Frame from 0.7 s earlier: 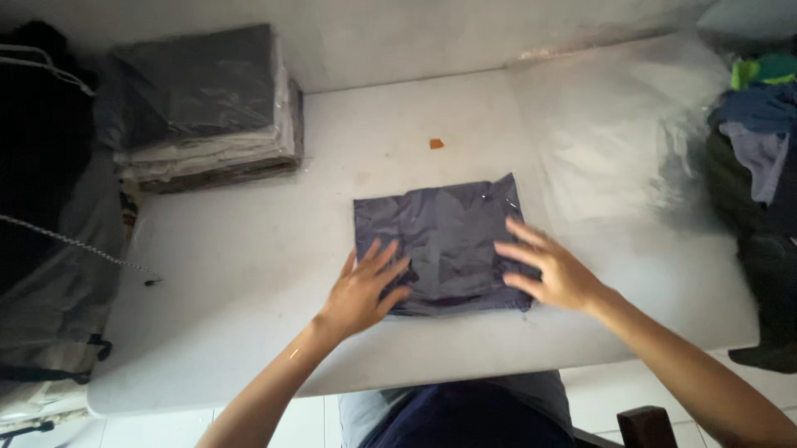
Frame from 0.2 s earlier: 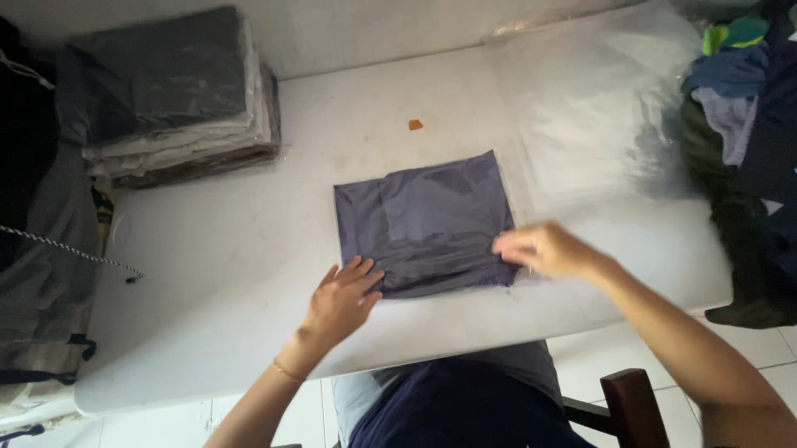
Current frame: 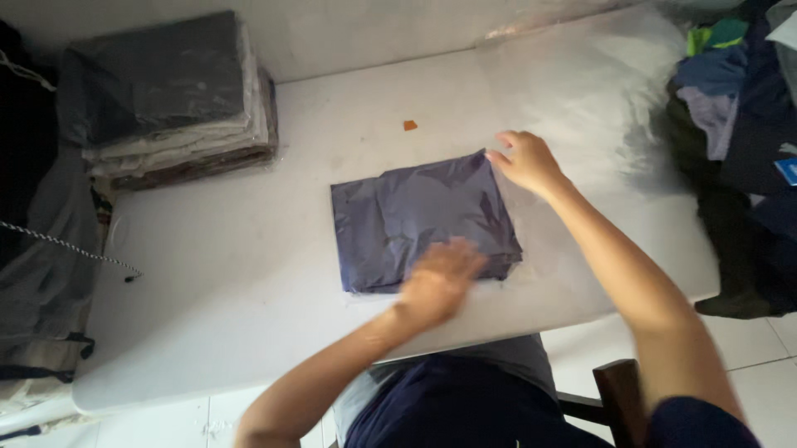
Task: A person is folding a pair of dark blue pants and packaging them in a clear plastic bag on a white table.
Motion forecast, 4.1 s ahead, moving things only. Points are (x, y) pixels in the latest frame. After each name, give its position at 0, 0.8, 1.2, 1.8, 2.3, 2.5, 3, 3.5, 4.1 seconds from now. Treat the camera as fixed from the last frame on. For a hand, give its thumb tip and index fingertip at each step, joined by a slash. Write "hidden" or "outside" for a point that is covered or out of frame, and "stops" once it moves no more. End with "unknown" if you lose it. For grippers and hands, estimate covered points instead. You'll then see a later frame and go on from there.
folded dark blue pants in clear plastic bag: (426, 225) (426, 225) (428, 228) (429, 227) (434, 221) (434, 218) (429, 222) (432, 228) (239, 114)
left hand: (475, 288)/(486, 267) (323, 232)/(320, 225) (340, 276)/(340, 264) (360, 266)/(349, 261) (342, 259)/(343, 251) (344, 243)/(342, 242) (358, 235)/(337, 232) (349, 241)/(360, 235) (151, 170)/(136, 139)
right hand: (488, 160)/(498, 145) (495, 191)/(514, 189) (491, 209)/(508, 203) (493, 221)/(509, 209) (506, 221)/(514, 206) (503, 218)/(528, 213) (503, 230)/(531, 227) (511, 242)/(529, 198) (340, 100)/(326, 79)

